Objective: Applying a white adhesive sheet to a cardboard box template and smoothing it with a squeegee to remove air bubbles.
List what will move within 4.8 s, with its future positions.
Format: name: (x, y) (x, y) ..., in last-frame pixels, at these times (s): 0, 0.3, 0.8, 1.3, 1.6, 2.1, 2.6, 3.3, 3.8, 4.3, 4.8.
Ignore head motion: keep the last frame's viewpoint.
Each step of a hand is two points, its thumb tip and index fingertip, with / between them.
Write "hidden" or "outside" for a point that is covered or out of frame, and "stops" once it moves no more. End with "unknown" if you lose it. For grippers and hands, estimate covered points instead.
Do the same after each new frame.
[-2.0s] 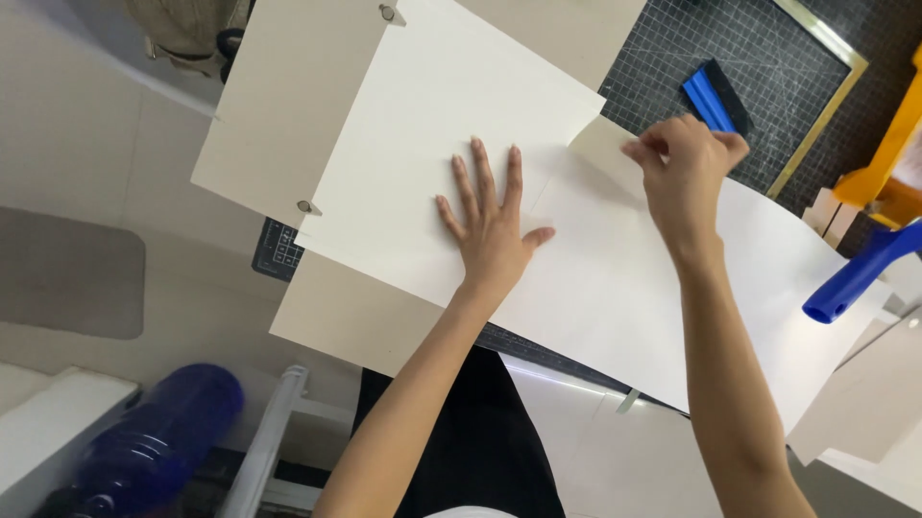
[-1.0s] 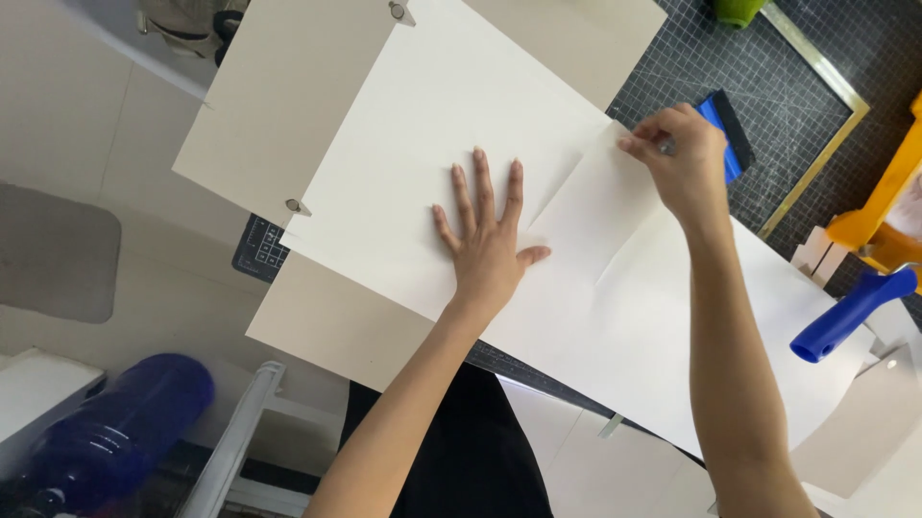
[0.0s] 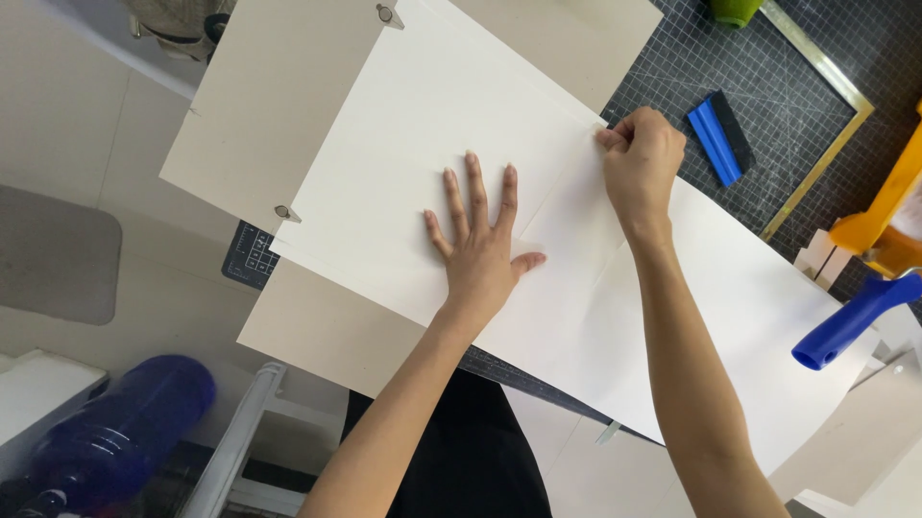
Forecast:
long white adhesive sheet: (598, 273) (597, 273) (596, 274) (593, 264) (618, 273) (626, 296) stops
blue and black squeegee: (719, 138) (719, 138) (719, 138) (719, 138) (719, 138) (719, 138) (734, 121) (599, 175) (598, 170) (615, 145) (552, 232)
left hand: (541, 259)/(512, 171) (541, 258)/(512, 171) (540, 259)/(512, 170) (536, 262)/(563, 197) (538, 261)/(563, 197) (543, 265)/(575, 187) (495, 185)/(494, 142) (494, 181)/(476, 198) (490, 179)/(488, 184) (487, 186)/(487, 182) (485, 188)/(484, 184)
right hand: (607, 129)/(615, 139) (607, 128)/(615, 138) (609, 127)/(615, 137) (607, 121)/(616, 136) (607, 126)/(622, 131) (592, 214)/(592, 186) (708, 135)/(737, 111) (588, 183)/(606, 150) (589, 168)/(615, 135) (592, 158)/(622, 123) (545, 247)/(554, 222)

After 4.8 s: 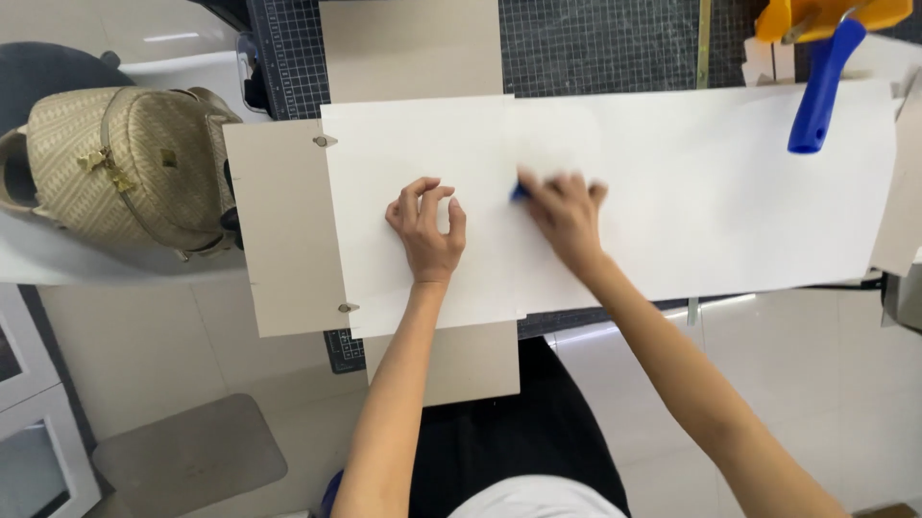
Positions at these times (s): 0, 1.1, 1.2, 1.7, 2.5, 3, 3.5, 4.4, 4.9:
blue and black squeegee: (527, 191) (545, 89) (531, 190) (584, 87) (605, 129) (600, 194) (598, 199) (515, 86) (556, 231)
right hand: (529, 205)/(521, 184) (538, 113)/(538, 76) (543, 197)/(530, 177) (579, 109)/(583, 75) (599, 149)/(605, 122) (595, 198)/(603, 169) (596, 196)/(598, 170) (535, 95)/(560, 49) (563, 245)/(579, 216)

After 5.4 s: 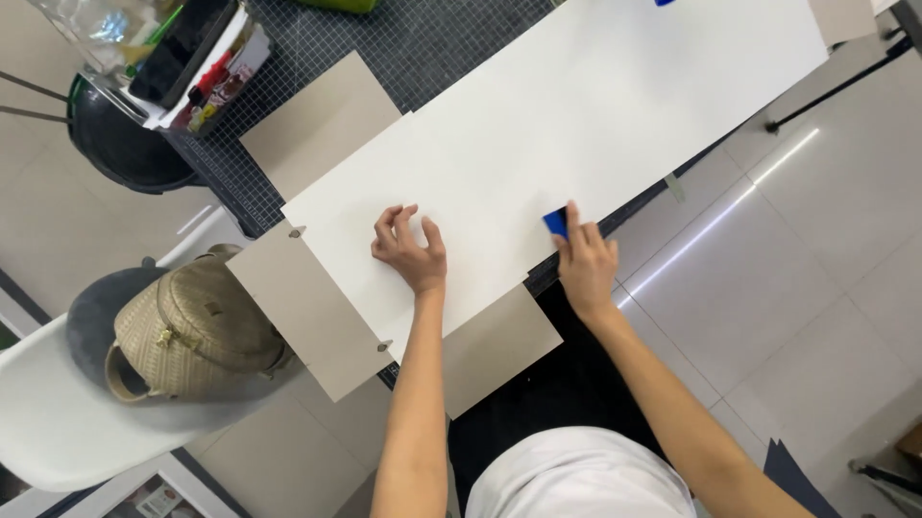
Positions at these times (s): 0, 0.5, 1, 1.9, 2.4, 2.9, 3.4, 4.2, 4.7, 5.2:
blue and black squeegee: (560, 223) (496, 81) (562, 156) (462, 69) (431, 100) (427, 101) (594, 227) (594, 237) (566, 250) (545, 270)
left hand: (428, 222)/(419, 213) (493, 236)/(489, 204) (494, 233)/(492, 204) (494, 233)/(493, 200) (493, 232)/(492, 201) (491, 233)/(489, 201) stops
right hand: (557, 237)/(570, 207) (498, 96)/(485, 61) (562, 171)/(561, 134) (471, 75)/(447, 56) (441, 100)/(411, 86) (441, 99)/(416, 95) (603, 240)/(582, 240) (600, 243)/(578, 248) (571, 263)/(553, 263) (551, 282)/(531, 282)

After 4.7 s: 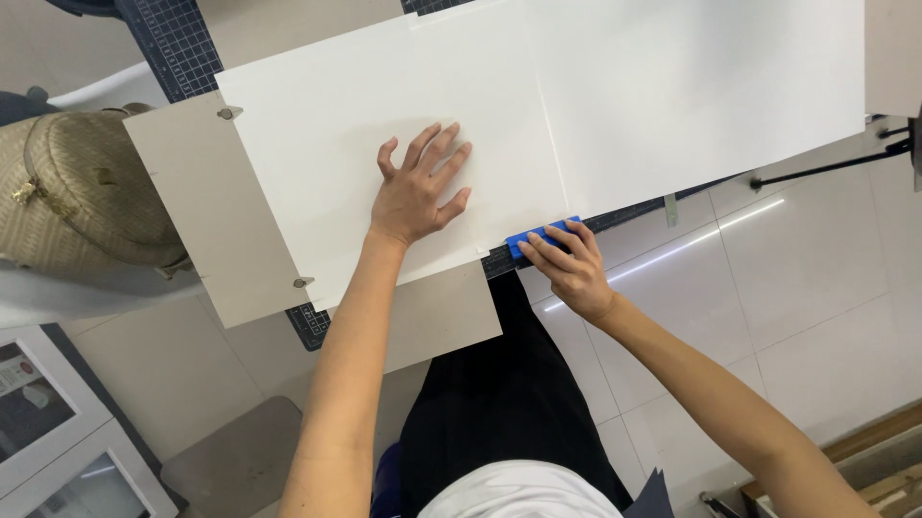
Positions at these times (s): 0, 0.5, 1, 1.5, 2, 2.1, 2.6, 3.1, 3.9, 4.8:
blue and black squeegee: (542, 239) (513, 254) (559, 240) (500, 210) (540, 200) (548, 206) (496, 192) (506, 140) (460, 40) (487, 201)
left hand: (469, 191)/(470, 152) (465, 193)/(469, 155) (466, 196)/(470, 156) (456, 186)/(469, 154) (434, 171)/(446, 125) (429, 165)/(434, 117) (406, 149)/(395, 103) (404, 149)/(389, 99) (388, 151)/(368, 99) (394, 147)/(377, 97)
right hand: (542, 254)/(523, 248) (515, 269)/(493, 262) (563, 253)/(534, 243) (497, 216)/(524, 194) (529, 211)/(562, 194) (526, 214)/(558, 197) (505, 198)/(523, 165) (499, 156)/(516, 120) (475, 56)/(486, 6) (488, 189)/(473, 179)

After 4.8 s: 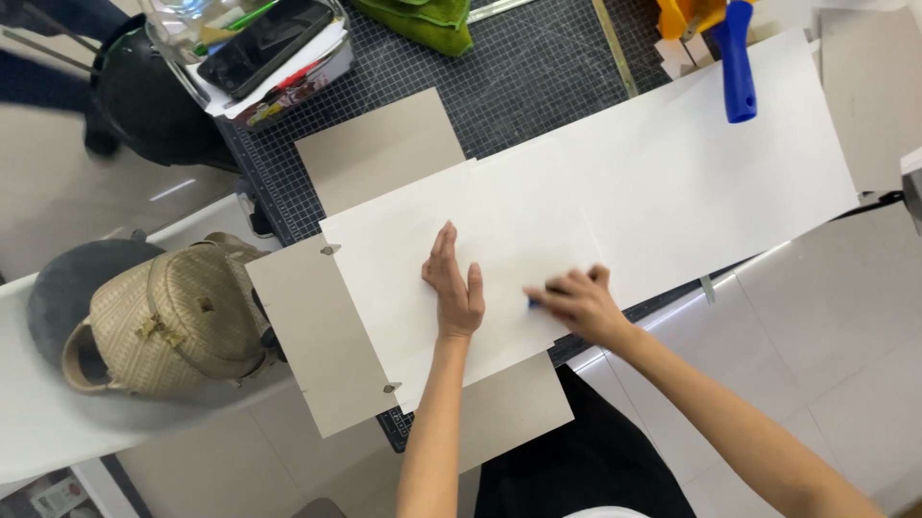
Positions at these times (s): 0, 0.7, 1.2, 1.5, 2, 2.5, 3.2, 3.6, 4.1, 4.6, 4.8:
blue and black squeegee: (545, 296) (505, 224) (497, 203) (541, 311) (559, 313) (544, 280) (543, 277) (490, 176) (553, 306) (543, 262) (582, 291)
right hand: (544, 286)/(530, 279) (511, 225)/(494, 215) (504, 205)/(488, 189) (543, 297)/(526, 296) (558, 309)/(540, 306) (549, 294)/(535, 288) (548, 279)/(536, 275) (492, 172)/(477, 161) (555, 288)/(537, 285) (554, 258)/(537, 253) (581, 298)/(565, 289)

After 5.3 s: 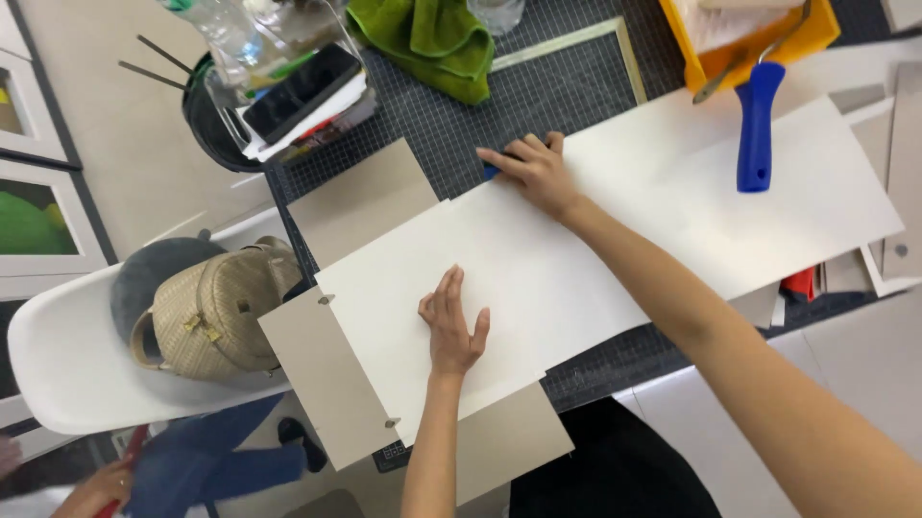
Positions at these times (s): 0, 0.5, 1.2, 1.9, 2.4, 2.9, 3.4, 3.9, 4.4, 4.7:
long white adhesive sheet: (605, 237) (605, 237) (611, 259) (631, 321) (665, 338) (773, 387) (679, 316) (692, 317) (664, 361) (660, 369)
cross-shaped cardboard box template: (428, 319) (428, 318) (423, 369) outside outside outside (429, 361) (421, 355) (402, 364) (400, 381)
blue and black squeegee: (498, 168) (519, 110) stops
L-shaped metal square ruler: (625, 43) (625, 43) (625, 43) (625, 43) (625, 43) (625, 43) (625, 43) (625, 43) (619, 58) (565, 37)
left hand: (486, 309)/(463, 270) (527, 469)/(520, 423) outside outside outside (25, 453)/outside (393, 188)/(391, 158) (476, 447)/(489, 420) (475, 497)/(466, 433) outside/(463, 456)
right hand: (495, 174)/(480, 156) (623, 257)/(618, 236) (627, 352)/(631, 332) (832, 299)/(764, 244) outside outside (733, 198)/(752, 179) (663, 207)/(667, 179) (655, 212)/(673, 186) (646, 185)/(641, 157)

